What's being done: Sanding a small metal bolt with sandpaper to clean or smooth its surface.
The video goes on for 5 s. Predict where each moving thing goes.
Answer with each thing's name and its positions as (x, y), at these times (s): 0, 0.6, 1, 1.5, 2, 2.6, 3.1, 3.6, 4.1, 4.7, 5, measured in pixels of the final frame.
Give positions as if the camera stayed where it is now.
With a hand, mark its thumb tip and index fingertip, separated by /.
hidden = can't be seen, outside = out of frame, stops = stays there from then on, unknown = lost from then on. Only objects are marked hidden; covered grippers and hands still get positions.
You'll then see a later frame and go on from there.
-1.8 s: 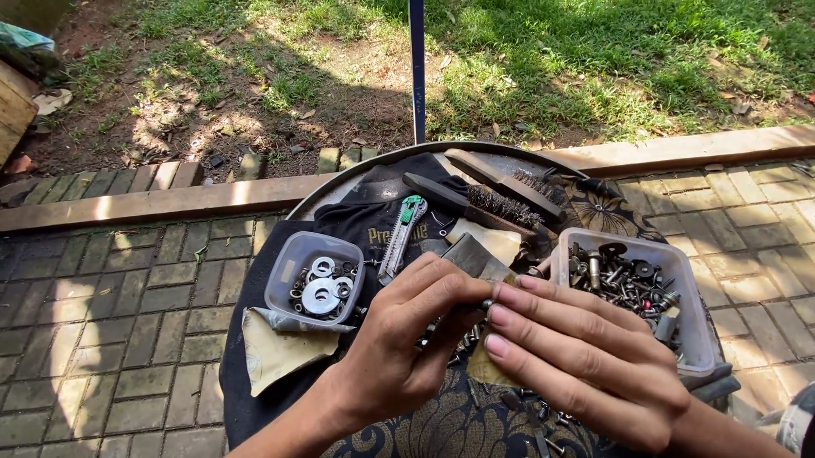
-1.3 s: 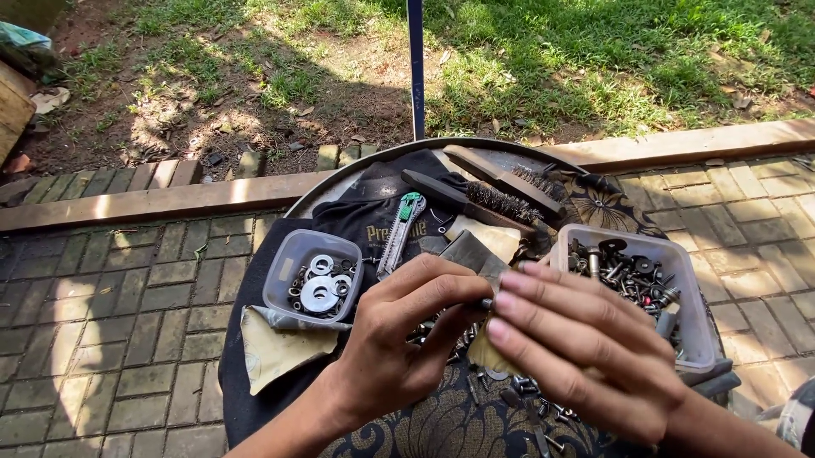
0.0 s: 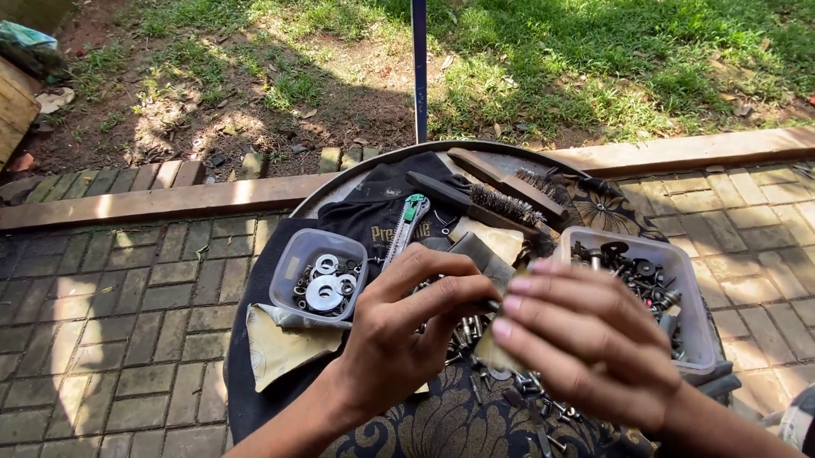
folded yellow-backed sandpaper: (497, 336) (500, 322) (512, 308) (508, 326) (509, 330) (498, 324) (496, 322) (531, 284) (522, 282) (507, 293) (503, 297)
metal bolt with wide round head: (490, 305) (489, 302) (489, 302) (492, 319) (494, 315) (481, 311) (475, 320) (472, 294) (484, 299) (484, 295) (482, 305)
left hand: (472, 294)/(489, 290) (475, 297)/(489, 289) (483, 308)/(491, 291) (491, 325)/(499, 320) (486, 318)/(495, 322) (479, 304)/(455, 339) (481, 301)/(453, 344) (464, 286)/(474, 321) (490, 308)/(493, 294) (487, 304)/(493, 292) (495, 315)/(497, 308)
right hand: (519, 352)/(494, 330) (509, 347)/(496, 320) (516, 331)/(505, 312) (524, 360)/(504, 335) (522, 365)/(504, 340) (514, 353)/(489, 338) (497, 358)/(485, 343) (548, 287)/(534, 277) (534, 284)/(526, 274) (525, 302)/(499, 293) (526, 307)/(497, 298)

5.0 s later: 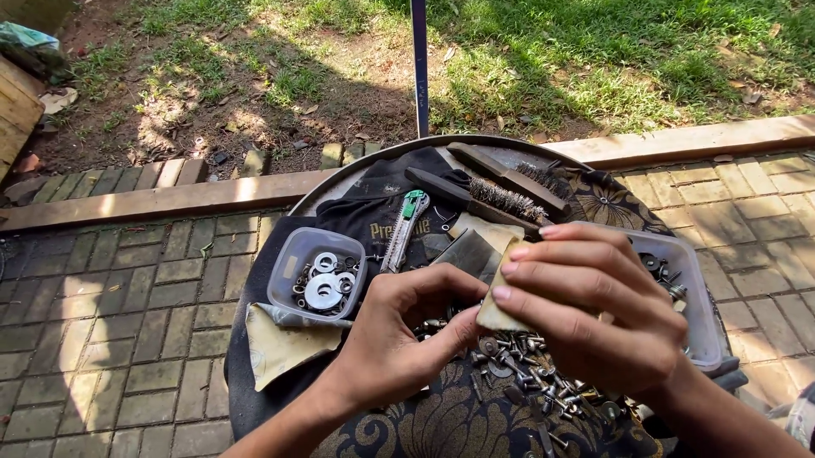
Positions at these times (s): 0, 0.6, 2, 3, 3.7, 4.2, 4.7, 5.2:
folded yellow-backed sandpaper: (499, 298) (498, 305) (522, 318) (534, 244) (500, 290) (503, 295) (508, 305) (501, 306)
metal bolt with wide round head: (479, 304) (480, 302) (463, 445) (498, 345) (482, 285) (479, 308) (482, 305) (482, 314)
left hand: (492, 315)/(494, 308) (490, 311)/(493, 306) outside (498, 364)/(511, 316) (479, 297)/(480, 287) (482, 315)/(483, 300) (477, 311)/(488, 304) (480, 315)/(482, 300)
right hand: (522, 308)/(493, 298) (519, 323)/(489, 309) (480, 333)/(490, 338) (529, 251)/(525, 222) (500, 314)/(494, 308) (510, 328)/(501, 318) (511, 335)/(503, 330) (507, 337)/(496, 328)

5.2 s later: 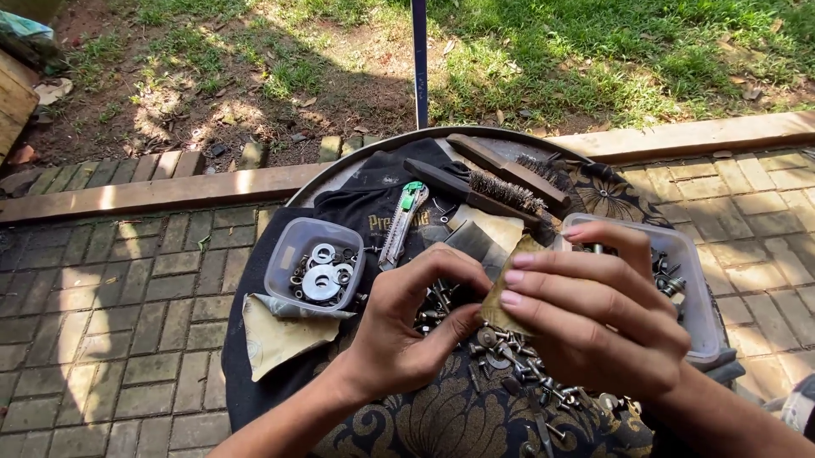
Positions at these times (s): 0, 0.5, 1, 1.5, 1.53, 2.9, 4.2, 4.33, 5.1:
folded yellow-backed sandpaper: (503, 293) (497, 295) (491, 316) (486, 330) (486, 332) (497, 300) (478, 342) (496, 298) (491, 313)
right hand: (509, 323)/(498, 315) (499, 323)/(494, 318) (495, 333)/(492, 321) (499, 335)/(489, 327) (496, 346)/(485, 339) (502, 340)/(492, 318) (499, 362)/(485, 334) (507, 319)/(497, 307) (500, 345)/(488, 326)

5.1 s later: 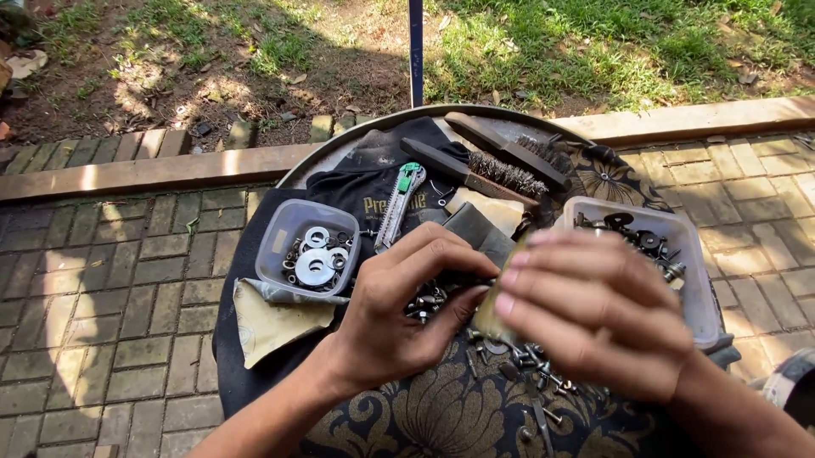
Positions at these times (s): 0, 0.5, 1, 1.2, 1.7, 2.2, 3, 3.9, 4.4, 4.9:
folded yellow-backed sandpaper: (494, 303) (495, 303) (500, 283) (487, 321) (489, 322) (495, 301) (489, 310) (504, 293) stops
right hand: (503, 337)/(491, 316) (524, 326)/(498, 302) (525, 328)/(500, 299) (512, 340)/(494, 308) (508, 335)/(494, 313) (519, 327)/(498, 305) (506, 343)/(490, 316) (513, 346)/(499, 318) stops

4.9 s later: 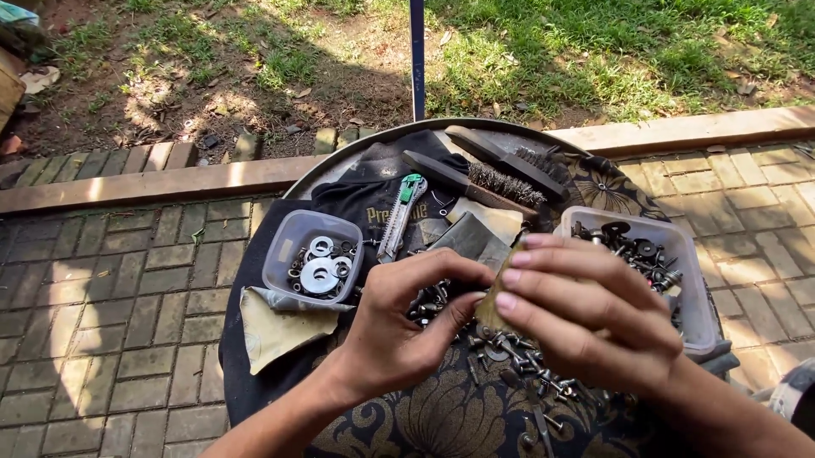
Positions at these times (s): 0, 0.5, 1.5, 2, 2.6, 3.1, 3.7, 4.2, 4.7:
folded yellow-backed sandpaper: (497, 295) (498, 299) (497, 309) (496, 314) (474, 324) (478, 317) (485, 295) (510, 250) (507, 248)
metal bolt with wide round head: (486, 289) (486, 292) (487, 297) (489, 297) hidden hidden hidden (482, 284) (482, 260)
left hand: (480, 297)/(492, 284) (483, 299)/(492, 285) (488, 307)/(496, 293) (486, 304)/(496, 288) (483, 306)/(496, 288) (481, 300)/(491, 284) (477, 297)/(487, 277) (486, 294)/(483, 281) (477, 267)/(461, 256)
right hand: (513, 348)/(492, 316) (511, 344)/(497, 315) (515, 356)/(494, 324) (514, 359)/(497, 328) (517, 357)/(483, 315) (514, 348)/(491, 309) (501, 341)/(489, 306) (532, 270)/(517, 248) (529, 251)/(516, 234)

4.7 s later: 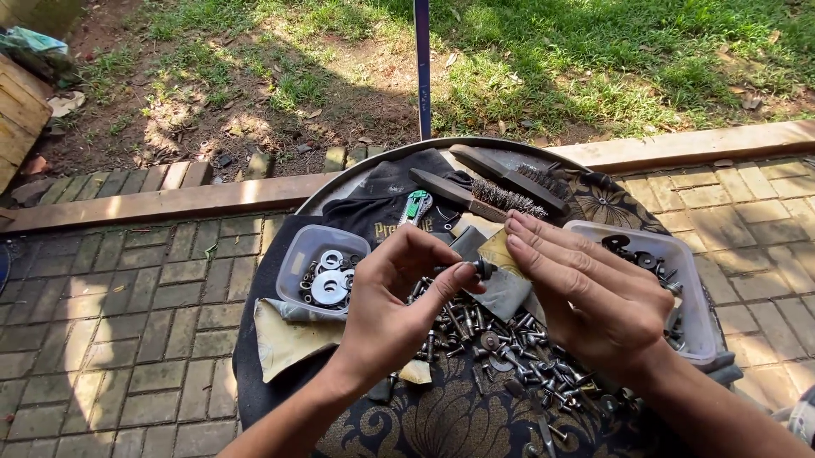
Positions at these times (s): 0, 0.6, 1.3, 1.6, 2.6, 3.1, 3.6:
folded yellow-backed sandpaper: (502, 258) (486, 278) (481, 300) (490, 281) (497, 284) (498, 276) (513, 262)
metal bolt with wide round head: (480, 270) (474, 266) (479, 273) (477, 278) (480, 285) (483, 293) (491, 290)
left hand: (475, 276)/(461, 266) (472, 279)/(478, 277) (472, 289)/(478, 284) (474, 289)/(479, 288) (473, 290)/(476, 287) (476, 297)/(480, 293) (476, 293)/(485, 288)
right hand: (523, 261)/(509, 245) (523, 301)/(485, 277) (509, 317)/(486, 293) (516, 304)/(490, 287) (528, 329)/(495, 295) (535, 329)/(502, 296) (540, 265)/(517, 254)

